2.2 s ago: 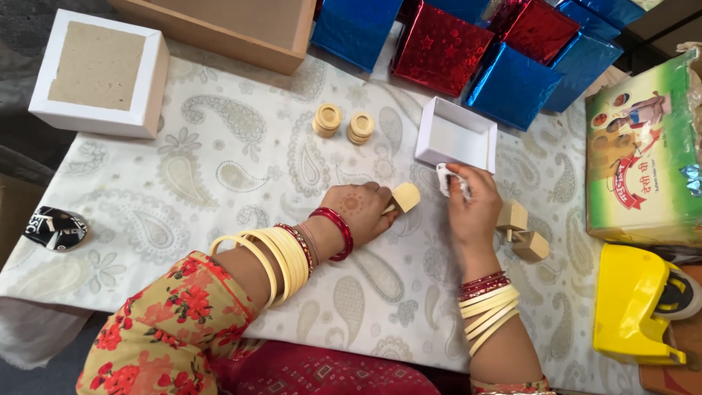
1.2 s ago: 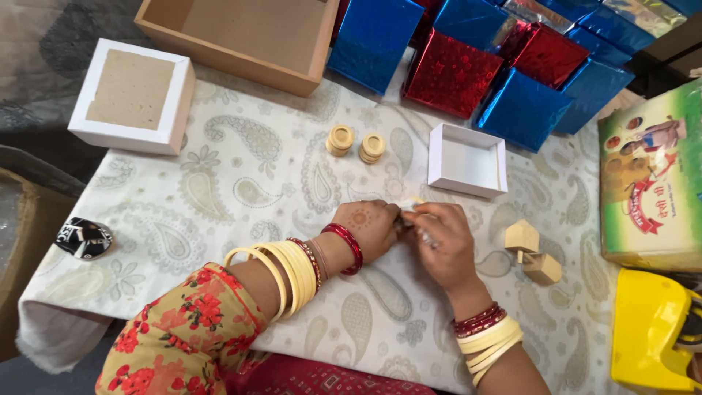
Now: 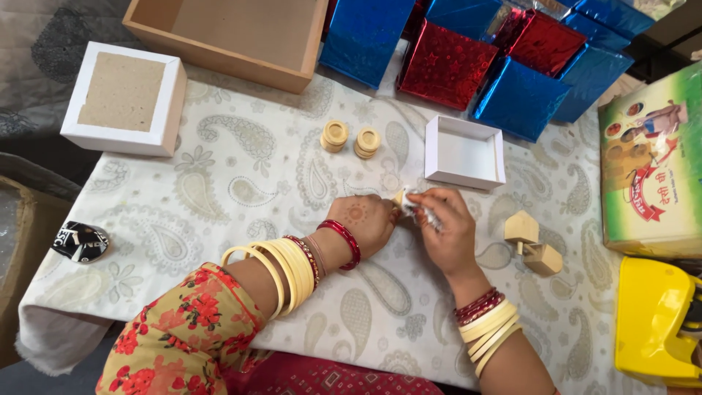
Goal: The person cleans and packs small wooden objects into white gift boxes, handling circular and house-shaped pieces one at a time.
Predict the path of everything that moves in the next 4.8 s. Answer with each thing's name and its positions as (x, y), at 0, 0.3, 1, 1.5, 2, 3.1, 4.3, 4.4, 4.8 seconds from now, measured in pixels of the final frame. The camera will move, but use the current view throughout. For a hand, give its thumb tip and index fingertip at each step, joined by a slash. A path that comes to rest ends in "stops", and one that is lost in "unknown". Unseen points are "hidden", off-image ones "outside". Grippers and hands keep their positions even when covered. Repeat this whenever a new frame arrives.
small white cloth: (418, 207) (415, 209) (418, 206) (416, 212) (427, 204) (429, 197) (428, 191) stops
left hand: (395, 215)/(386, 215) (382, 211)/(375, 205) (389, 215)/(381, 211) (389, 219)/(380, 213) (390, 221)/(378, 214) (390, 217)/(377, 212) (392, 211)/(376, 207) (390, 208)/(377, 205) (390, 210)/(378, 213)
right hand: (418, 212)/(412, 196) (420, 212)/(414, 197) (420, 207)/(417, 193) (415, 213)/(407, 197) (419, 206)/(414, 191) (429, 201)/(422, 184) (424, 194)/(424, 173) stops

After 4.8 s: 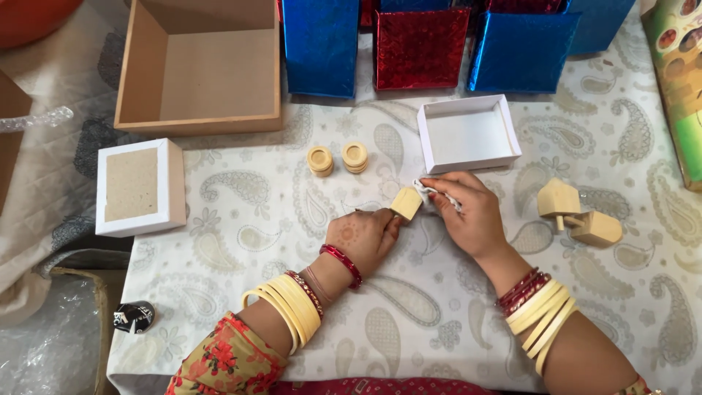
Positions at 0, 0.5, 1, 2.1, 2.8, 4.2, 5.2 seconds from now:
wooden house-shaped spinning top: (406, 203) (404, 202) (402, 196) (395, 207) (390, 211) (403, 217) (396, 226)
small white cloth: (431, 194) (428, 199) (424, 197) (419, 223) (418, 217) (431, 210) (413, 225)
left hand: (398, 222)/(389, 226) (402, 225)/(385, 220) (397, 218)/(384, 217) (397, 225)/(385, 191) (395, 226)/(387, 192) (403, 234)/(397, 197) (407, 243)/(403, 203)
right hand: (430, 200)/(420, 183) (426, 205)/(418, 186) (425, 205)/(416, 185) (423, 224)/(409, 212) (426, 224)/(419, 214) (428, 213)/(418, 201) (419, 225)/(408, 214)

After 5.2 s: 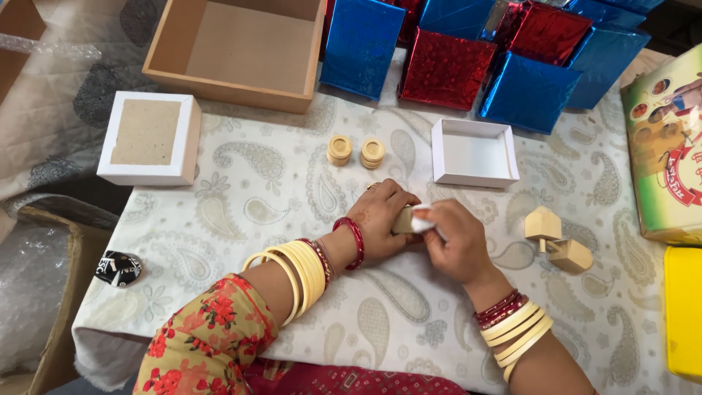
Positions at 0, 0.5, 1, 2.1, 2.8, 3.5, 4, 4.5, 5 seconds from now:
wooden house-shaped spinning top: (405, 221) (403, 222) (409, 217) (411, 213) (405, 222) (409, 220) (416, 217) (409, 209) (412, 207)
small white cloth: (423, 221) (422, 221) (437, 216) (435, 213) (424, 222) (430, 219) (441, 214) (430, 215) (440, 209)

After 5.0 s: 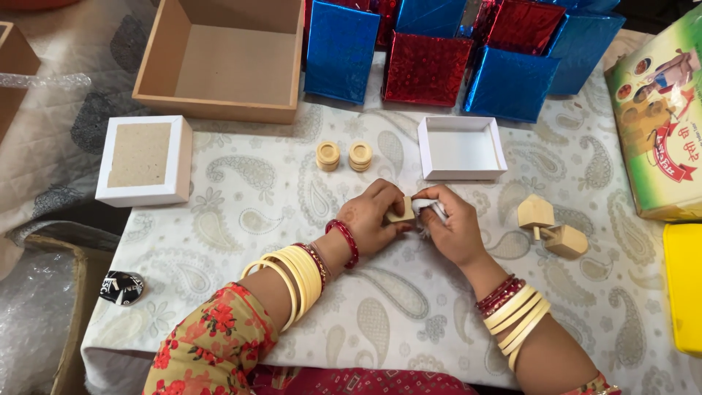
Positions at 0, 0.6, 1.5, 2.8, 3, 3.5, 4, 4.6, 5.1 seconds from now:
small white cloth: (428, 210) (428, 205) (447, 214) (427, 208) (434, 196) (438, 195) (421, 202) (411, 203) (419, 204)
left hand: (405, 227)/(397, 203) (402, 223)/(395, 200) (407, 221)/(401, 189) (394, 203)/(378, 194) (391, 197)/(378, 201) (388, 193)/(382, 202) (383, 190)/(377, 189) (389, 206)/(380, 203) (398, 226)/(385, 223)
right hand: (421, 214)/(416, 201) (429, 207)/(420, 197) (448, 198)/(442, 190) (418, 215)/(423, 196) (415, 205)/(421, 181) (423, 201)/(424, 181) (426, 204)/(413, 192) (411, 206)/(407, 193) (410, 210)/(404, 201)

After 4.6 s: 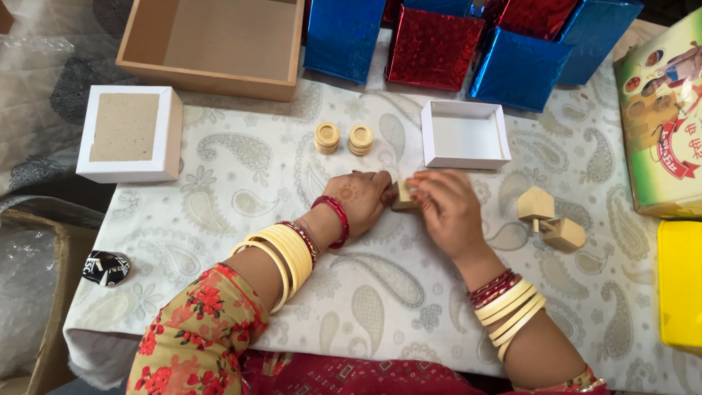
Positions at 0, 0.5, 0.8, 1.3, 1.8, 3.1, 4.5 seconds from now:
wooden house-shaped spinning top: (404, 195) (407, 203) (411, 191) (413, 196) (411, 189) (401, 180) (291, 106)
small white cloth: (416, 192) (424, 193) (428, 193) (436, 193) (435, 194) (421, 187) (428, 183)
left hand: (392, 193)/(383, 190) (400, 215)/(387, 210) (398, 214)/(387, 208) (399, 207)/(390, 204) (394, 199)/(388, 199) (389, 186)/(376, 199) (277, 103)/(274, 118)
right hand: (415, 194)/(412, 181) (414, 198)/(409, 189) (415, 203)/(407, 194) (422, 191)/(418, 182) (429, 190)/(429, 177) (426, 189)/(419, 178) (438, 191)/(430, 185)

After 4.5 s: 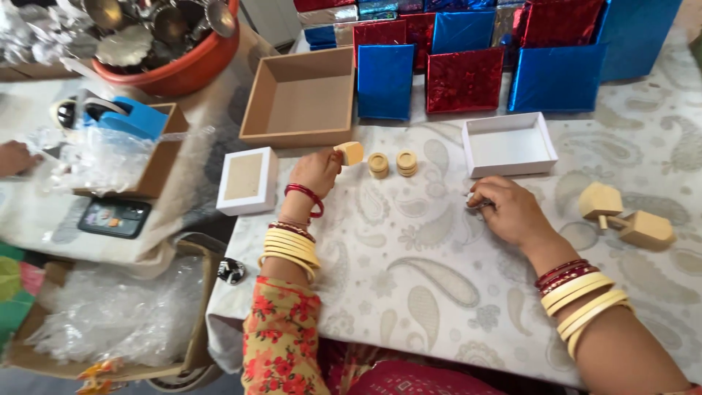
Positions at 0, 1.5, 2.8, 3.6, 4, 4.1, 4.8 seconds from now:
wooden house-shaped spinning top: (350, 154) (348, 162) (392, 150) (395, 160) stops
wooden house-shaped spinning top: (600, 201) (600, 201) (600, 201) (618, 214) (558, 216) (549, 217) (462, 219)
left hand: (336, 152)/(337, 164) (359, 170)/(348, 146) (395, 161)/(393, 121) (601, 238)/(639, 212) (602, 226)/(623, 199) (607, 223)/(620, 192) (459, 238)/(453, 203)
right hand: (484, 208)/(474, 202) (488, 210)/(478, 207) (489, 212)/(477, 209) (458, 230)/(460, 221) (458, 229)/(461, 218) (460, 226)/(463, 214) (477, 208)/(469, 194)

